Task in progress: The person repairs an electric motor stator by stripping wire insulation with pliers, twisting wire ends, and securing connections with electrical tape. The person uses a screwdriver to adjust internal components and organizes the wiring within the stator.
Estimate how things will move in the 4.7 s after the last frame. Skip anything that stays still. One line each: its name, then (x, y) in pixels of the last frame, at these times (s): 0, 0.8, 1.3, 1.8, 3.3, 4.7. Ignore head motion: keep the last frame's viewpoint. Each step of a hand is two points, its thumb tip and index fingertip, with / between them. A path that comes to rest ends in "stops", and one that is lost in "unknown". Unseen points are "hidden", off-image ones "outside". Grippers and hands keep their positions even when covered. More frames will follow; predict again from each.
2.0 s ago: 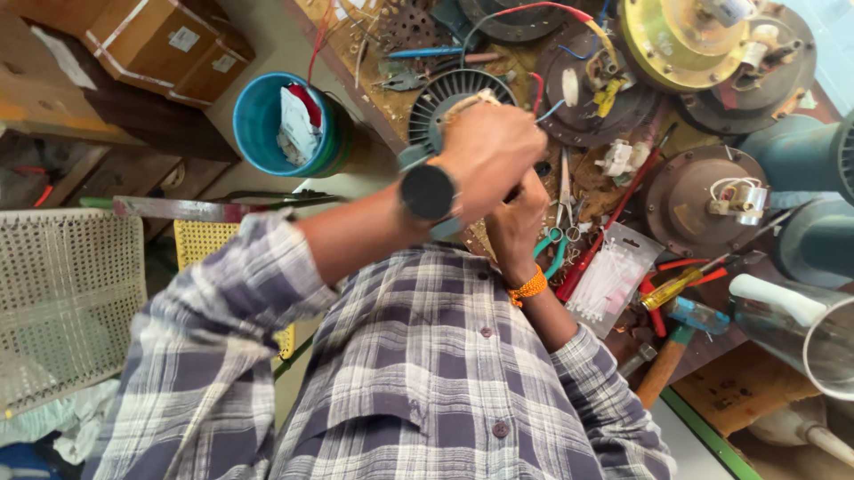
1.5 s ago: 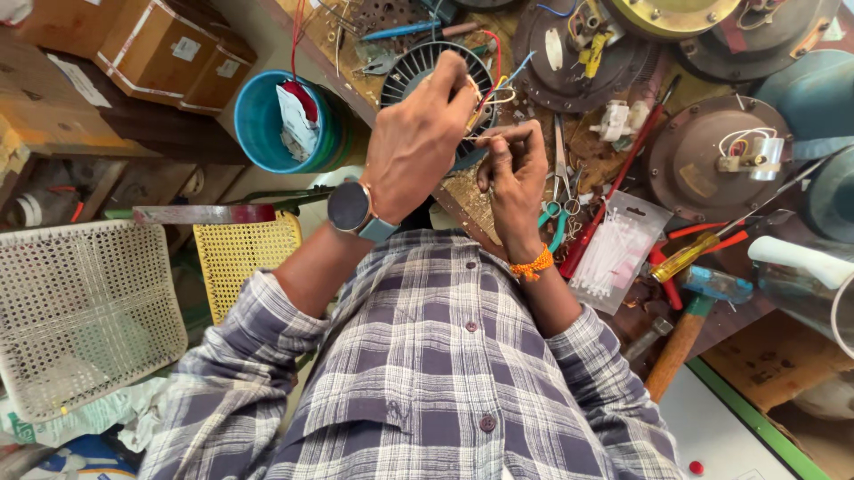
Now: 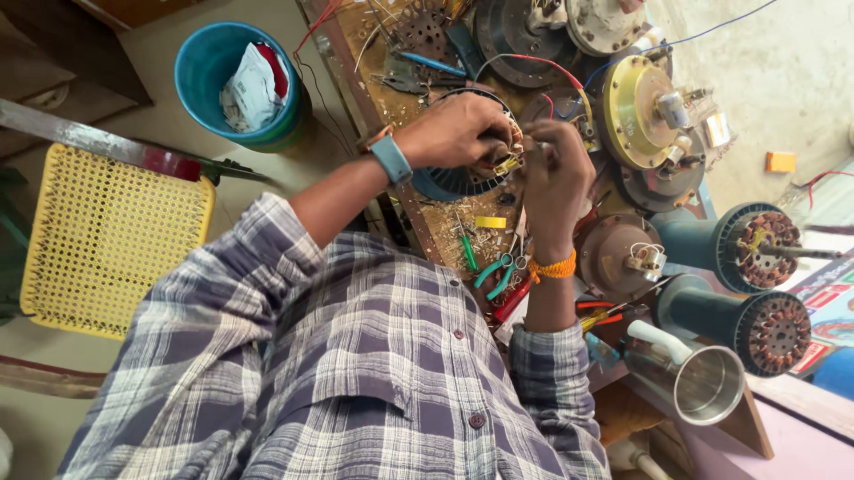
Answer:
left hand: (498, 151)/(510, 140) (498, 170)/(501, 156) (507, 164)/(506, 152) (501, 160)/(502, 148) (503, 178)/(503, 167) (506, 156)/(512, 166)
right hand: (531, 139)/(532, 137) (524, 150)/(529, 154) (534, 175)/(536, 181) (529, 151)/(536, 141) (517, 149)/(520, 150) (517, 152)/(510, 142)

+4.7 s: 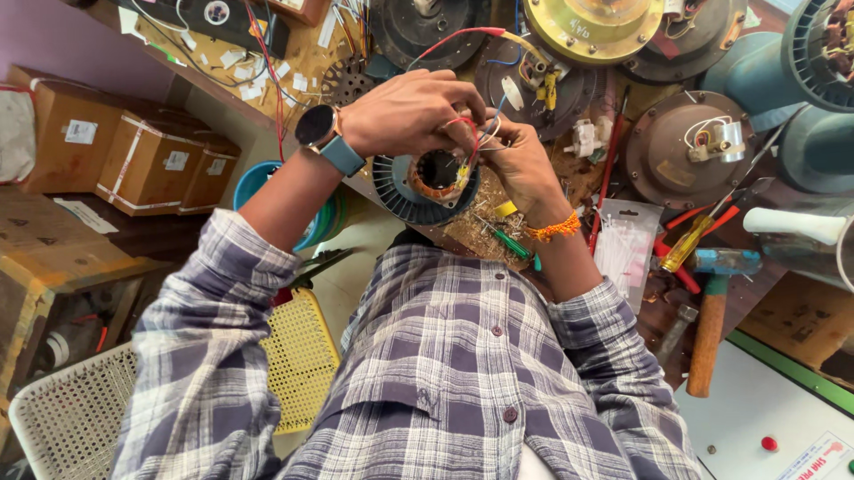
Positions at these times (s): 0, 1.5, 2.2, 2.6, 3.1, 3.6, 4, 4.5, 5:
motor stator with copper windings and coloured leads: (434, 175) (438, 178) (433, 184) (433, 189) (428, 184) (432, 182) (433, 184) (439, 191) (444, 203)
thin white cable tie: hidden (491, 140) (492, 152) (486, 162) (479, 174) (472, 186) hidden hidden hidden
left hand: (454, 155)/(465, 160) (467, 141)/(469, 134) (468, 152)/(477, 157) (458, 162)/(468, 158) (464, 161)/(482, 144) (460, 161)/(466, 161) (461, 164)/(466, 164) (469, 167)/(474, 153) (478, 172)/(487, 160)
right hand: (475, 138)/(465, 133) (480, 144)/(480, 136) (488, 153)/(490, 153) (499, 131)/(487, 138) (477, 199)/(475, 176) (480, 179)/(489, 176) (480, 159)/(478, 160) (488, 156)/(507, 110) (480, 196)/(464, 181)

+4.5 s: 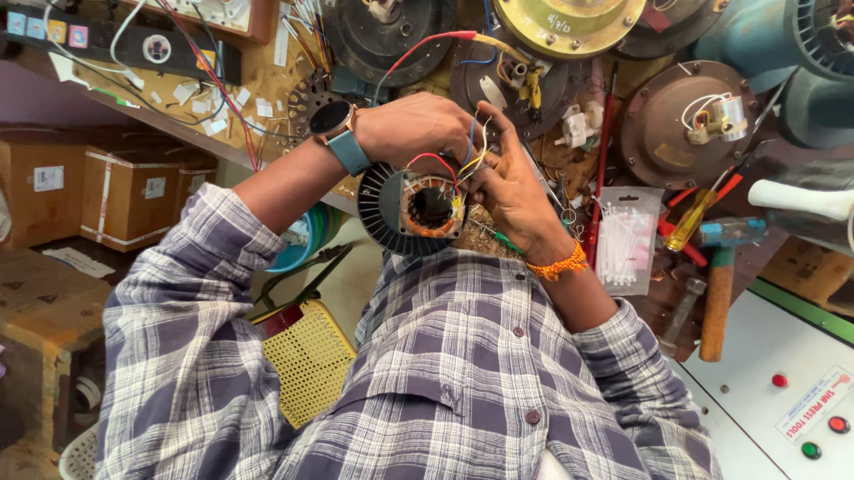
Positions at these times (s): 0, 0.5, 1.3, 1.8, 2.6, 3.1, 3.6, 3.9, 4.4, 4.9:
left hand: (451, 177)/(455, 161) (462, 180)/(470, 165) (441, 175)/(427, 165) (446, 162)/(451, 150) (445, 170)/(451, 162) (438, 156)/(435, 148) (430, 165)/(429, 156) (443, 159)/(429, 149) (442, 157)/(430, 149) (442, 156)/(431, 142)
right hand: (469, 163)/(483, 110) (466, 210)/(446, 198) (486, 182)/(487, 181) (455, 192)/(446, 173) (468, 198)/(453, 193) (470, 197)/(484, 197) (463, 201)/(450, 181) (464, 181)/(460, 169) (470, 170)/(476, 174) (466, 123)/(471, 120)

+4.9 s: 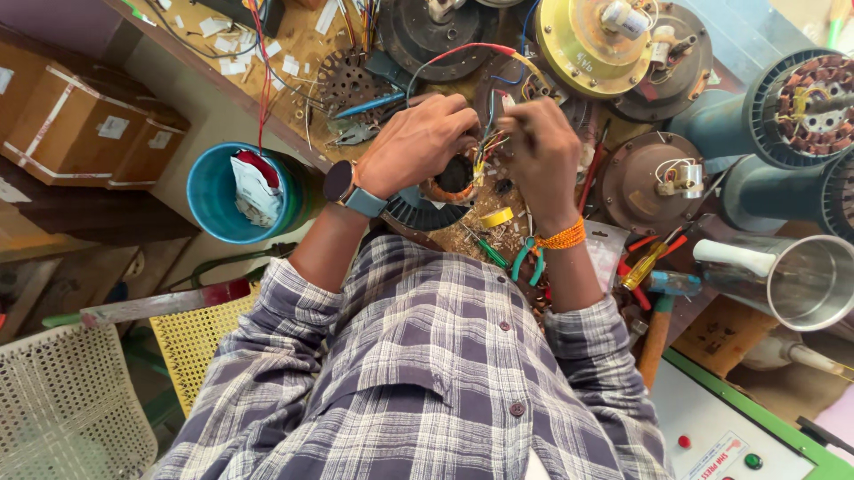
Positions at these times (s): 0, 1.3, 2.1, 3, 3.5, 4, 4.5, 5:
motor stator with copper windings and coloured leads: (444, 179) (450, 182) (449, 187) (443, 190) stops
left hand: (473, 145)/(466, 130) (481, 151)/(475, 139) (475, 154)/(470, 147) (472, 157)/(468, 146) (461, 158)/(462, 136) (464, 188)/(482, 178) (467, 183)/(496, 174) (469, 162)/(469, 152)
right hand: (506, 119)/(511, 117) (493, 127)/(506, 117) (501, 165)/(493, 142) (522, 148)/(524, 101) (502, 172)/(492, 127) (518, 181)/(494, 113) (511, 179)/(490, 117) (506, 153)/(488, 136)

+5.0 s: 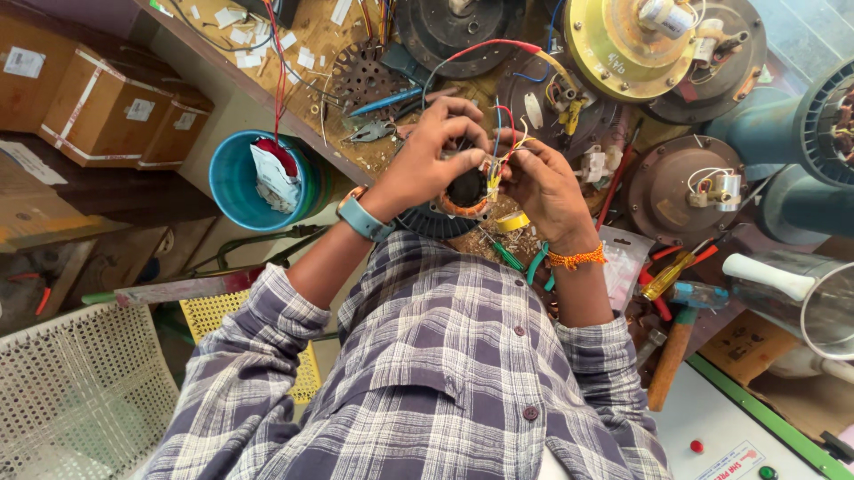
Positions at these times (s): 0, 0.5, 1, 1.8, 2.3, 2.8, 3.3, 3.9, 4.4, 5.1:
left hand: (480, 160)/(481, 149) (489, 144)/(489, 141) (491, 147)/(486, 139) (497, 149)/(494, 144) (461, 143)/(470, 140) (471, 146)/(486, 146) (486, 161)/(491, 152) (481, 152)/(490, 142) (487, 166)/(488, 151) (483, 156)/(482, 150)
right hand: (520, 150)/(503, 131) (512, 151)/(494, 144) (510, 153)/(491, 149) (503, 157)/(490, 156) (507, 170)/(497, 146) (501, 179)/(509, 144) (500, 172)/(507, 150) (513, 153)/(510, 150) (514, 152)/(515, 154) (518, 141)/(532, 129)

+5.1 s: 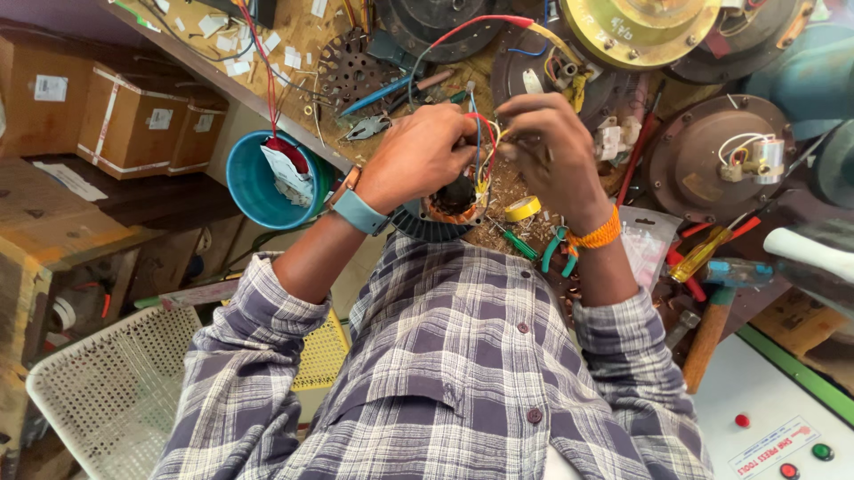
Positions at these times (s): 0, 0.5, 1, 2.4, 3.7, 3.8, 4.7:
thin white cable tie: hidden (505, 150) (510, 146) hidden (487, 171) (488, 178) (498, 168)
left hand: (474, 154)/(474, 145) (476, 152)/(467, 146) (471, 149)/(467, 141) (465, 157)/(461, 147) (465, 149)/(458, 142) (466, 149)/(459, 143) (453, 157)/(446, 152)
right hand: (507, 138)/(521, 124) (515, 180)/(498, 161) (502, 166)/(487, 141) (497, 173)/(502, 163) (497, 166)/(493, 169) (498, 174)/(498, 177) (507, 170)/(495, 170)

